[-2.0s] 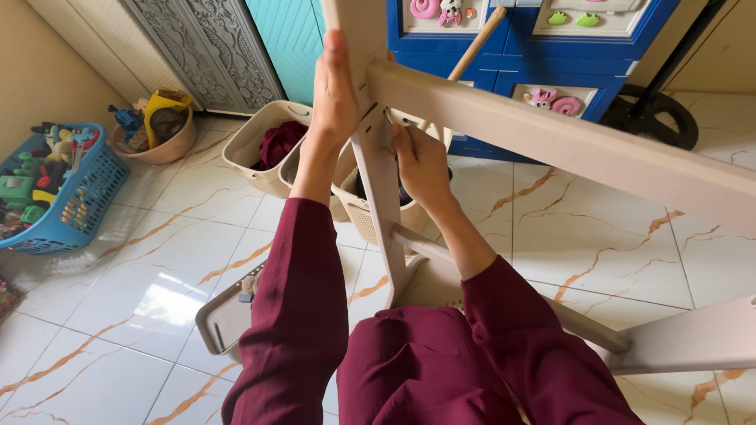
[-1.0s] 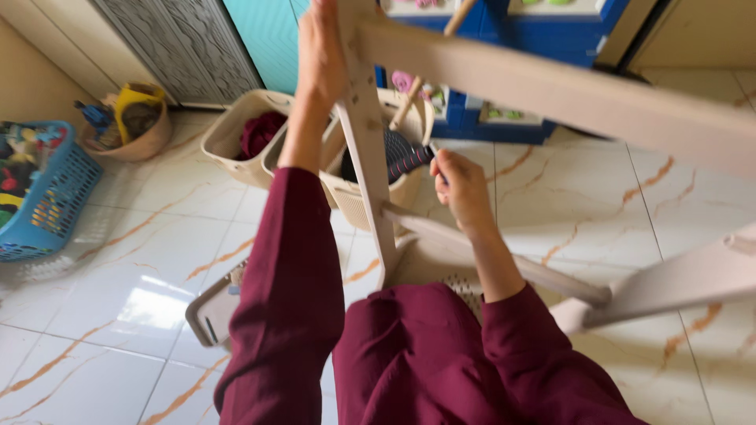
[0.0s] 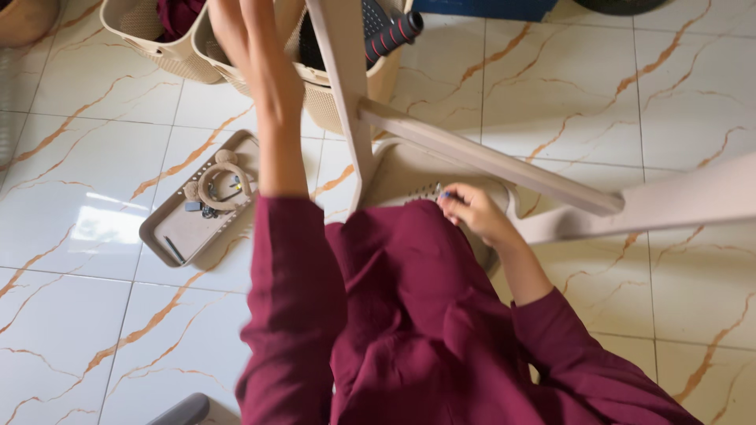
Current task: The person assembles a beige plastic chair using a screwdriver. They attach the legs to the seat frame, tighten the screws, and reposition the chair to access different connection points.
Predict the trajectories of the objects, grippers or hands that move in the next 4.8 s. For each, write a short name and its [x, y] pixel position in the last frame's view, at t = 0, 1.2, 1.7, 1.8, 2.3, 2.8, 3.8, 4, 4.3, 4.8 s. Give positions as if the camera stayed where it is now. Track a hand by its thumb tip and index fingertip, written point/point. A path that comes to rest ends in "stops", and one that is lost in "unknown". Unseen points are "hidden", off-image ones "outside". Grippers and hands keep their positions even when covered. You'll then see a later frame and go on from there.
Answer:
blue-handled screwdriver: [449, 197] outside outside outside outside outside [394, 102] [413, 118] [500, 88] [627, 43]

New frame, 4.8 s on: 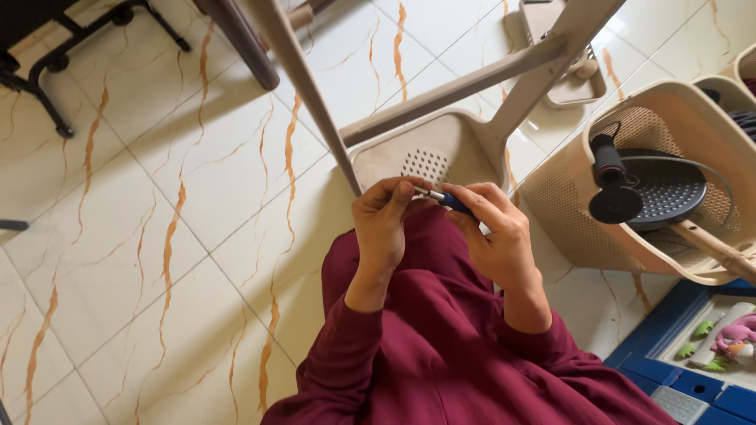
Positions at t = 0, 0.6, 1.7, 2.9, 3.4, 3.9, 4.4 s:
blue-handled screwdriver: [451, 202] [454, 211] [456, 212] [435, 49] outside outside outside
left hand: [406, 183]/[417, 183] [417, 193]/[424, 190] [400, 188]/[425, 178] outside outside outside outside
right hand: [450, 214]/[451, 186] [452, 220]/[452, 194] [450, 221]/[446, 202] [428, 60]/[418, 48] outside outside outside

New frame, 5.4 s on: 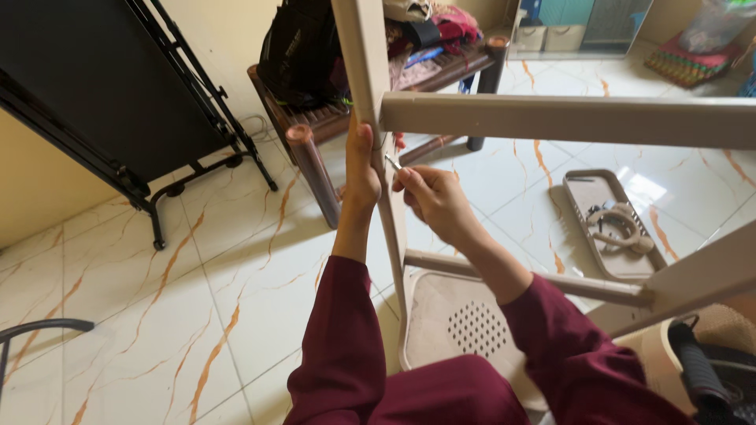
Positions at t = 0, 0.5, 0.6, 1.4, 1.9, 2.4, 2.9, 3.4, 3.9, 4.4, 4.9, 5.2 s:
blue-handled screwdriver: [396, 165] [418, 151] [414, 151] [431, 192] [435, 197] [413, 168] [398, 168] [375, 166] [374, 164] [413, 153] stops
beige H-shaped plastic frame section: [579, 118] [584, 120] [586, 123] [585, 115] [600, 119] [558, 120] [539, 123] [529, 127] [532, 122] [540, 120] stops
left hand: [358, 127]/[386, 106] [359, 95]/[375, 86] [358, 97]/[376, 88] [349, 99]/[371, 90] [326, 105]/[353, 83] [352, 102]/[382, 92] [346, 108]/[375, 91] [340, 102]/[363, 102] [344, 88]/[338, 123] [358, 87]/[353, 121] [354, 89]/[353, 121] [352, 90]/[349, 123]
right hand: [405, 170]/[397, 191] [419, 152]/[415, 153] [415, 154]/[412, 155] [432, 196]/[427, 199] [433, 199]/[429, 191] [411, 169]/[405, 167] [399, 173]/[401, 170] [384, 170]/[382, 181] [382, 165]/[378, 187] [417, 158]/[408, 174] [404, 147]/[403, 156] [400, 148]/[404, 150]

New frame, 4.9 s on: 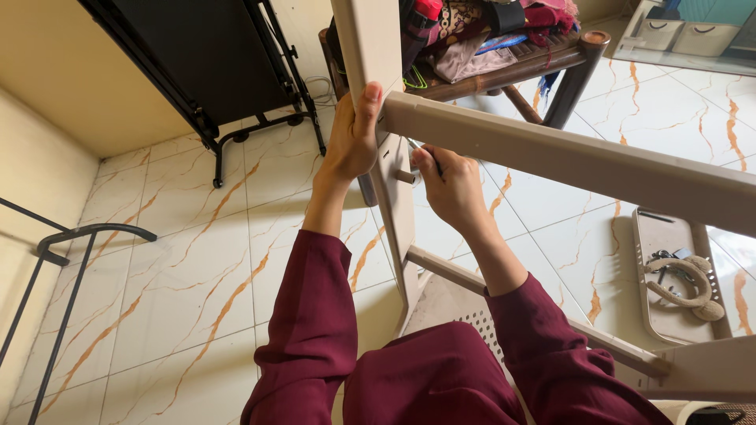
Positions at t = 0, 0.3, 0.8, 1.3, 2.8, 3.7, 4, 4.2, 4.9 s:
blue-handled screwdriver: [425, 157] [423, 157] [403, 143] [398, 141] [430, 155] hidden hidden hidden hidden
beige H-shaped plastic frame section: [579, 159] [575, 158] [574, 157] [571, 150] [591, 149] [664, 126] [596, 149] [553, 164] [412, 213]
left hand: [370, 84]/[372, 114] [369, 84]/[368, 115] [361, 82]/[357, 114] [362, 85]/[362, 113] [380, 76]/[378, 106] [368, 57]/[373, 84] [314, 44]/[334, 61] [248, 56]/[281, 59] [152, 240]/[207, 219]
right hand: [420, 151]/[418, 159] [414, 152]/[419, 154] [406, 143]/[400, 164] [403, 142]/[401, 160] [435, 164]/[433, 174] outside outside outside [655, 152]/[685, 149]

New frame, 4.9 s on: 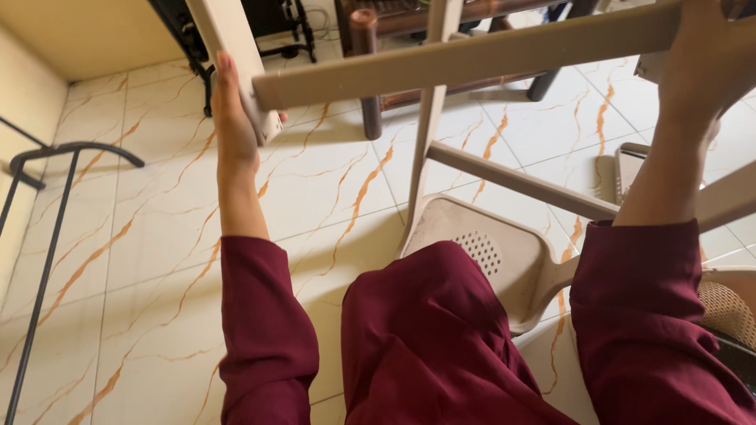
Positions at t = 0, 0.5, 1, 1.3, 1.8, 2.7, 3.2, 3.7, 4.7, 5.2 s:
blue-handled screwdriver: hidden hidden [278, 183] [371, 152] [429, 234] [619, 331] [469, 326] [351, 321] [348, 344] [345, 345]
beige H-shaped plastic frame section: [467, 59] [342, 180] [301, 258] [275, 245] [283, 300] [458, 320] [433, 308] [440, 342] [455, 342] [455, 341]
left hand: [219, 62]/[259, 66] [238, 250]/[240, 242] [350, 201]/[316, 184] [232, 210]/[226, 201] [155, 298]/[144, 286] [325, 293]/[335, 283] [349, 249]/[354, 250] [342, 275]/[350, 283] [339, 303]/[345, 308] [341, 302]/[346, 307]
right hand: [683, 10]/[712, 1] [405, 104]/[417, 93] [291, 177]/[298, 163] [338, 159]/[355, 159] [401, 250]/[426, 227] [578, 310]/[612, 315] [540, 305]/[547, 290] [350, 325]/[359, 330] [354, 352]/[358, 353] [347, 350]/[361, 354]

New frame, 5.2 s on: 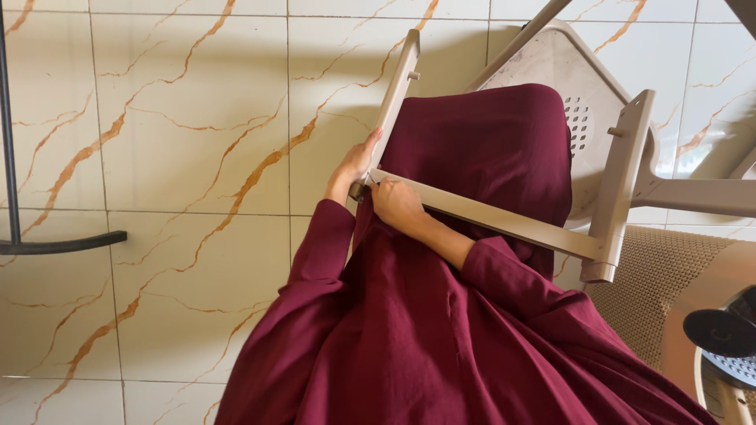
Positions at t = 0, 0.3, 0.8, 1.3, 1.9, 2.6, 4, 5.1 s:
blue-handled screwdriver: [371, 182] [370, 177] [405, 194] [482, 231] hidden hidden hidden outside
beige H-shaped plastic frame section: [487, 216] [487, 217] [482, 221] [441, 284] outside hidden hidden outside
left hand: [377, 132]/[378, 137] [379, 128]/[373, 142] [385, 147]/[378, 154] [313, 215]/[311, 202] outside unknown
right hand: [372, 188]/[385, 196] [369, 182]/[380, 192] [383, 199]/[387, 200] [462, 247]/[466, 230] unknown

